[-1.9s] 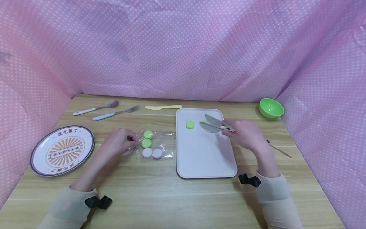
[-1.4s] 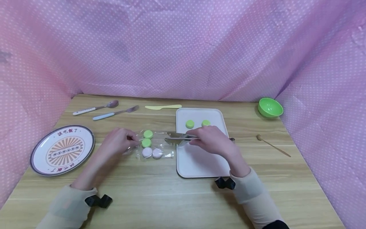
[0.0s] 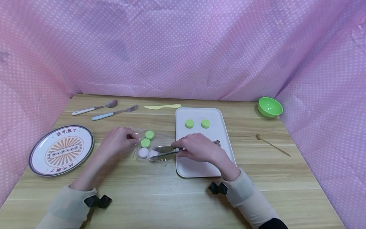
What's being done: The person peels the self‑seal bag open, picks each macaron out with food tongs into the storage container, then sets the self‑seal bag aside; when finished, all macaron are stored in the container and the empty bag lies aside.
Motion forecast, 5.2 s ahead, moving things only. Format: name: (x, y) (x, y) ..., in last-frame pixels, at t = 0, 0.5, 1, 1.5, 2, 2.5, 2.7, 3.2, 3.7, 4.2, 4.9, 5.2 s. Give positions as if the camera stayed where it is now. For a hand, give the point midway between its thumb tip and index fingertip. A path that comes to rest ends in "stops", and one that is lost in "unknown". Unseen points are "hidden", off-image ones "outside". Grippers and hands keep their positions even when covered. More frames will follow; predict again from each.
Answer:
metal food tongs: (176, 149) (179, 144) (180, 143) (214, 134) (214, 136) (213, 136) (213, 136) (213, 136) (213, 136) (214, 136) (184, 138) (175, 137)
pink macaron: (153, 155) (158, 147) (159, 146) (190, 133) (190, 136) stops
right hand: (175, 155) (178, 149) (180, 148) (208, 135) (210, 138) (210, 138) (210, 138) (210, 138) (210, 139) (210, 138) (180, 144) (174, 143)

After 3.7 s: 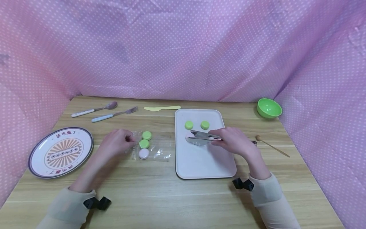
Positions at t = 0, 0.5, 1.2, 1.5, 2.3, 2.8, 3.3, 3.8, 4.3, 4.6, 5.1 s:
metal food tongs: (213, 137) (214, 137) (184, 140) (175, 138) (171, 134) (173, 134) (178, 137) (176, 137) (184, 135) (216, 131) (238, 134)
green macaron: (146, 135) (146, 135) (146, 135) (146, 135) (148, 134) (151, 134) (156, 139) (156, 138) (162, 136) (192, 127) (213, 127)
right hand: (209, 140) (209, 139) (179, 145) (173, 144) (168, 140) (171, 140) (176, 142) (175, 142) (183, 140) (210, 134) (234, 135)

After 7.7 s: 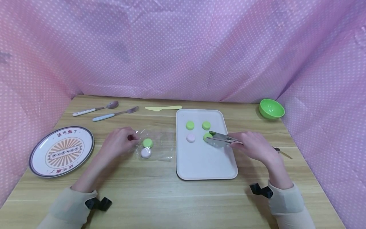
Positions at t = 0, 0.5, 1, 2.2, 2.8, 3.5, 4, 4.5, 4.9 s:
metal food tongs: (232, 140) (233, 139) (198, 136) (171, 140) (178, 140) (173, 140) (187, 135) (225, 143) (217, 150)
green macaron: (148, 143) (148, 143) (148, 143) (147, 142) (154, 142) (152, 142) (164, 136) (198, 141) (192, 151)
right hand: (229, 143) (229, 141) (194, 139) (168, 146) (175, 145) (171, 146) (185, 140) (220, 146) (214, 154)

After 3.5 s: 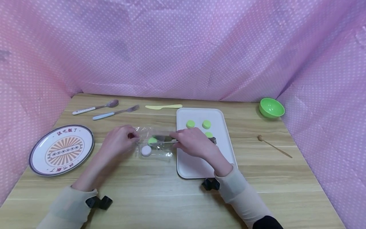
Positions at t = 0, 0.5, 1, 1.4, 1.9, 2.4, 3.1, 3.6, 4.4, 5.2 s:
metal food tongs: (174, 139) (188, 134) (225, 142) (218, 149) (218, 149) (219, 149) (220, 148) (190, 135) (168, 146) (171, 144)
green macaron: (153, 141) (165, 135) (199, 140) (192, 150) stops
right hand: (172, 145) (185, 139) (221, 145) (215, 153) (215, 153) (215, 154) (215, 151) (186, 139) (170, 149) (171, 148)

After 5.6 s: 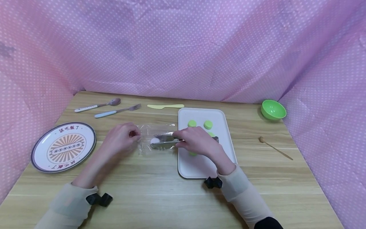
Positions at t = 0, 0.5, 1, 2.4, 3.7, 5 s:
metal food tongs: (176, 140) (184, 137) (236, 139) (237, 148) (236, 149) (244, 136)
pink macaron: (155, 142) (162, 138) (210, 137) (210, 150) stops
right hand: (174, 145) (183, 140) (232, 142) (234, 152) (233, 153) (240, 140)

